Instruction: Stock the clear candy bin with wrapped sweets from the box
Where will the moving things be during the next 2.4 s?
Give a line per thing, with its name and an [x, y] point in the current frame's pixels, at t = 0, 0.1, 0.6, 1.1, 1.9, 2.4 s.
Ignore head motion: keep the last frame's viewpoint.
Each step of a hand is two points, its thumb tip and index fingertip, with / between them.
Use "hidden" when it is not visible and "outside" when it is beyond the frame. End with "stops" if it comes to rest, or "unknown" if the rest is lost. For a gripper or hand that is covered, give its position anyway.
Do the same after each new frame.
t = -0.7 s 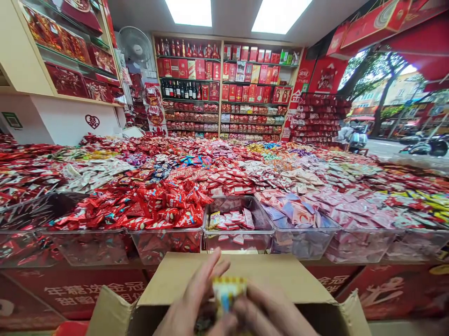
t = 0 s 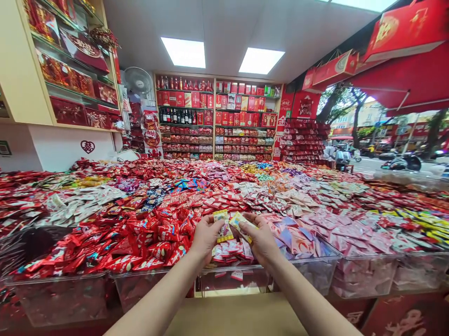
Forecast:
bunch of yellow wrapped sweets: [230, 227] [229, 229] [230, 236] [227, 234] [225, 232] [220, 235]
left hand: [227, 220]/[222, 217] [225, 221]/[222, 217] [222, 225]/[223, 222] [224, 228]/[224, 222] [231, 230]/[233, 223] [217, 224]/[211, 214]
right hand: [241, 222]/[246, 216] [239, 224]/[244, 219] [241, 230]/[244, 222] [239, 228]/[240, 228] [228, 236]/[234, 238] [219, 239]/[224, 236]

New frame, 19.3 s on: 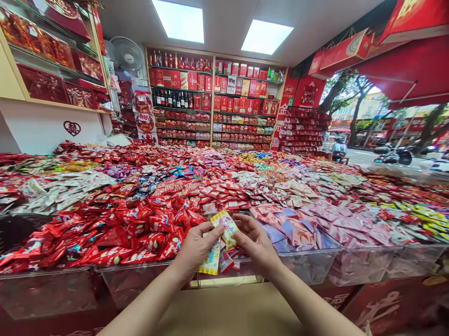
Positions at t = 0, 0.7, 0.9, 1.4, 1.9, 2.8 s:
yellow candy packet: [226, 228] [219, 229] [218, 233] hidden hidden hidden
yellow candy packet: [210, 259] hidden hidden hidden [216, 277] [217, 276]
red and white candy packet: [225, 260] hidden hidden hidden [229, 271] [230, 242]
left hand: [226, 226]/[228, 228] [244, 297]/[249, 295] [248, 307]/[252, 304] [248, 303]/[254, 303] [217, 240]/[223, 244] [222, 239]/[222, 240]
right hand: [234, 234]/[233, 219] [223, 236]/[218, 230] [222, 234]/[218, 228] [210, 239]/[208, 235] [218, 218]/[218, 225] [238, 221]/[239, 216]

